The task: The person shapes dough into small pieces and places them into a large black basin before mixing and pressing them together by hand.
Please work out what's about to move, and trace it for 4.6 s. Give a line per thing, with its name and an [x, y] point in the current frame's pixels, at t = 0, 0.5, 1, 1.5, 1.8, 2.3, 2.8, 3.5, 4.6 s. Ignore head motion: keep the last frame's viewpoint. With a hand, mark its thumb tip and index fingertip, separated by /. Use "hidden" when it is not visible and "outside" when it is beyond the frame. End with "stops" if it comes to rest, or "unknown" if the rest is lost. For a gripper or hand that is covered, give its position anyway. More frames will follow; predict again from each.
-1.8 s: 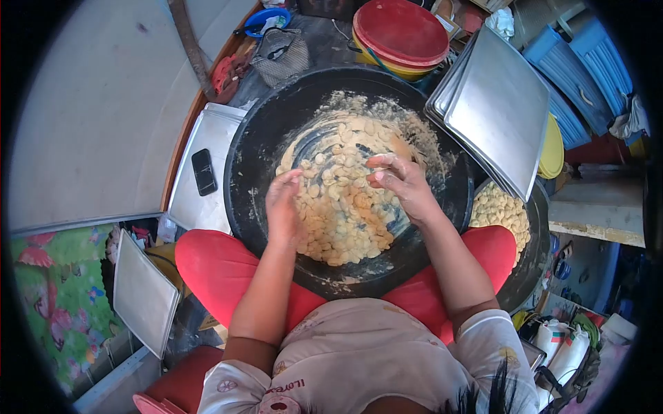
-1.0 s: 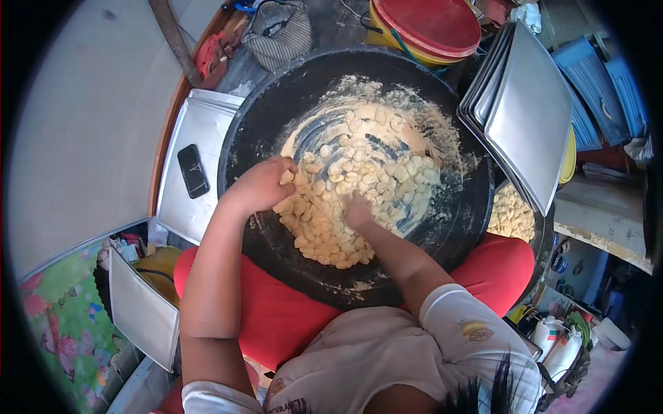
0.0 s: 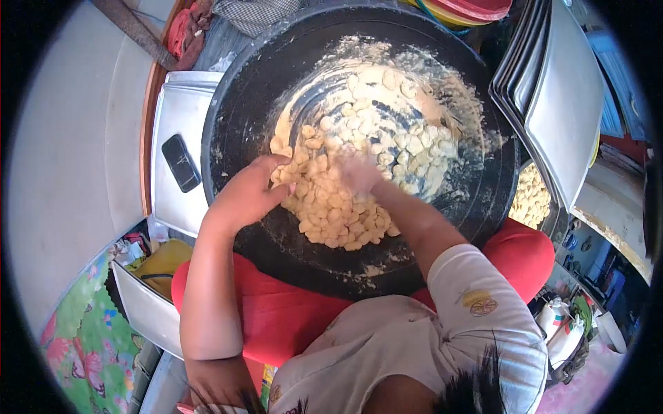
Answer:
pile of floured dough pieces: [352, 181] [350, 178] [332, 173] [352, 181] [348, 184] [353, 187] [356, 186] [344, 193] [344, 204]
left hand: [290, 187]/[283, 161] [292, 182]/[284, 157] [293, 182]/[288, 156] [291, 182]/[284, 157] [293, 182]/[287, 155] [297, 183]/[287, 156] [295, 184]/[289, 159] [297, 183]/[292, 158] [382, 321]/[400, 277]
right hand: [339, 181]/[335, 156] [314, 171]/[310, 141] [318, 96]/[328, 83] [344, 195]/[333, 171] [333, 163]/[344, 132] [361, 153]/[373, 128] [370, 173]/[366, 153] [391, 189]/[394, 183] [440, 291]/[439, 263]

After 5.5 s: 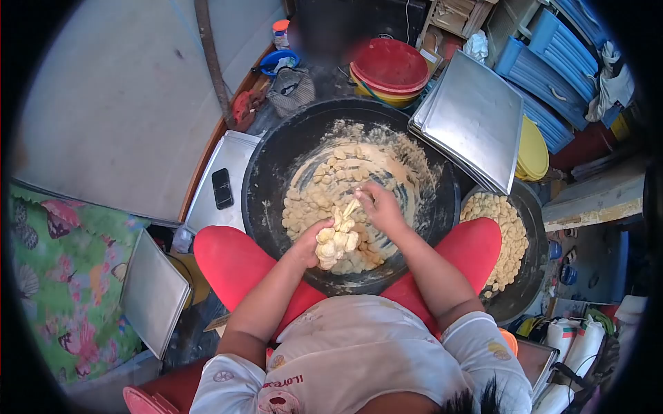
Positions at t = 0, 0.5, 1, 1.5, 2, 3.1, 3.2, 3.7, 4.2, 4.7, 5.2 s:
clump of stuck dough pieces: [337, 236] [345, 232] [340, 222] [334, 216] [335, 214] [337, 209] stops
left hand: [331, 220]/[348, 224] [341, 208]/[356, 217] [336, 199]/[349, 200] [327, 194]/[343, 194] [329, 194]/[344, 192] [333, 203]/[343, 188] [336, 204]/[344, 188] [328, 200]/[334, 186] [332, 204]/[338, 187] [329, 202]/[333, 182] [333, 212]/[339, 182]
right hand: [358, 194]/[361, 188] [347, 202]/[350, 195] [351, 192]/[354, 185] [346, 210]/[343, 192] [349, 202]/[346, 188] [347, 208]/[347, 197] [351, 198]/[353, 189] [353, 196]/[354, 185] [352, 197]/[352, 189] [349, 202]/[347, 183] [349, 217]/[346, 193]

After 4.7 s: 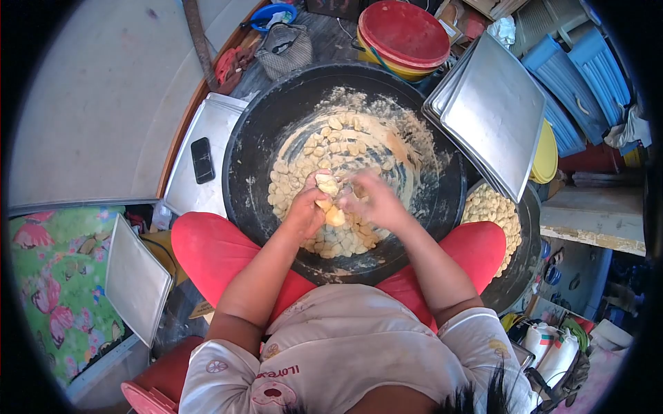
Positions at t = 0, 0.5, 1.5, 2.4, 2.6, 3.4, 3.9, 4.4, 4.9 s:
pile of floured dough pieces: [311, 181] [311, 181] [328, 193] [317, 200] stops
small lump of dough: hidden hidden hidden [346, 146] [329, 162] [315, 144] [310, 158] [264, 134] [303, 136]
left hand: [325, 198]/[331, 172] [330, 211]/[337, 170] [283, 144]/[272, 128] [251, 131]/[238, 109] [250, 131]/[238, 109] [249, 132]/[238, 111] [248, 132]/[238, 111] [260, 139]/[259, 115] [264, 140]/[255, 130]
right hand: [349, 200]/[348, 177] [347, 216]/[346, 186] [383, 188]/[391, 182] [339, 157]/[344, 144] [333, 159]/[334, 149] [318, 144]/[317, 137] [314, 161]/[310, 150] [267, 133]/[268, 126] [316, 130]/[314, 124]

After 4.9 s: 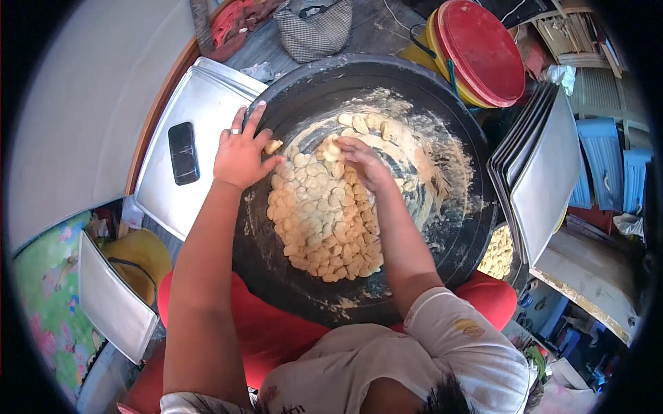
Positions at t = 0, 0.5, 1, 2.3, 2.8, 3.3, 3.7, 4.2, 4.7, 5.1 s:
pile of floured dough pieces: [324, 212] [316, 212] [324, 218] [323, 218] [321, 215] [319, 223] [328, 224] [328, 222] [336, 223] [333, 230]
left hand: [280, 157]/[267, 138] [279, 149]/[270, 119] [278, 149]/[269, 123] [278, 148]/[265, 132] [277, 148]/[264, 133] [277, 145]/[264, 131] [299, 178]/[295, 162] [308, 188]/[289, 187] [322, 253]/[303, 248] [333, 235]/[311, 217]
right hand: [350, 148]/[346, 135] [294, 159]/[306, 140] [354, 208]/[360, 184] [335, 226]/[338, 195] [322, 145]/[330, 129] [293, 222]/[295, 200] [377, 236]/[377, 232] [349, 232]/[341, 244] [360, 192]/[375, 180] [359, 254]/[361, 236]

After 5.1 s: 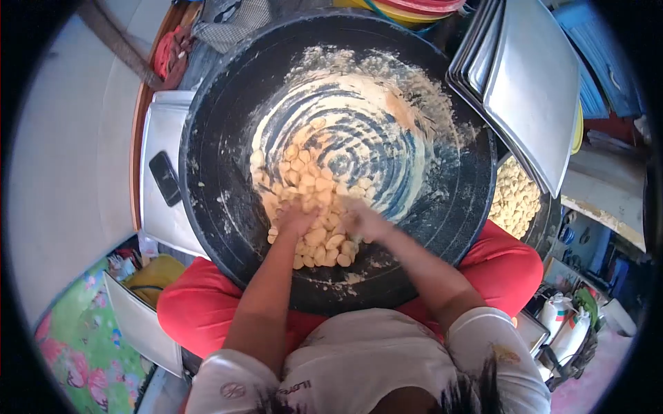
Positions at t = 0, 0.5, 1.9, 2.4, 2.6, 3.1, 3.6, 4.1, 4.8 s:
pile of floured dough pieces: [316, 205] [312, 210] [323, 206] [328, 223] [328, 223] [328, 223] [331, 216] [320, 204] [331, 230]
handful of floured dough pieces: hidden hidden [334, 251] [361, 252] [463, 247] [537, 262] hidden hidden hidden
left hand: [317, 210]/[295, 198] [321, 223]/[303, 213] [333, 263]/[310, 232] [376, 266]/[361, 226] [475, 283]/[475, 236] [507, 271]/[493, 238] [293, 199]/[283, 194] [307, 163]/[295, 153] [332, 245]/[318, 241]
right hand: [347, 223]/[346, 204] [345, 211]/[349, 212] [339, 239]/[339, 225] [374, 254]/[373, 227] [473, 252]/[462, 235] [553, 240]/[546, 233] [382, 186]/[384, 171] [316, 166]/[325, 150] [380, 214]/[384, 212]

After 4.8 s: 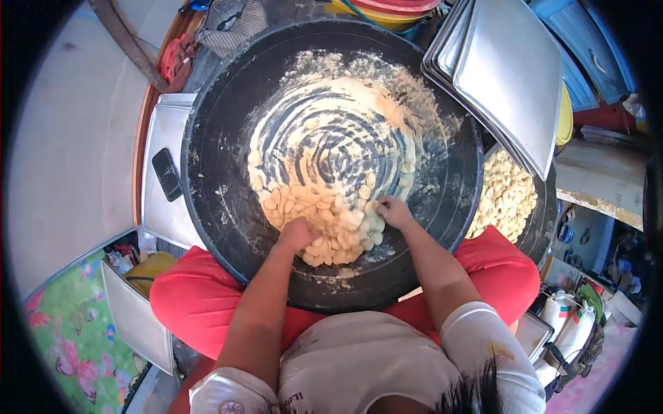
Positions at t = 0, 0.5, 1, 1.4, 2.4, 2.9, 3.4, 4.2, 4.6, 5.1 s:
pile of floured dough pieces: [323, 223] [315, 215] [316, 213] [315, 211] [309, 212] [316, 203] [310, 219] [318, 220] stops
left hand: [324, 237]/[310, 235] [333, 229]/[323, 226] [322, 228]/[312, 226] [325, 228]/[303, 222] [390, 204]/[383, 192] [276, 164]/[258, 156] [330, 250]/[322, 226] [305, 218]/[289, 208] [313, 223]/[296, 213] [320, 246]/[307, 228]
right hand: [371, 208]/[376, 208] [349, 210]/[348, 218] [336, 220]/[342, 223] [323, 225]/[331, 219] [510, 200]/[512, 187] [380, 156]/[400, 151] [347, 243]/[345, 231] [335, 216]/[345, 222] [339, 222]/[344, 222] [326, 234]/[329, 240]

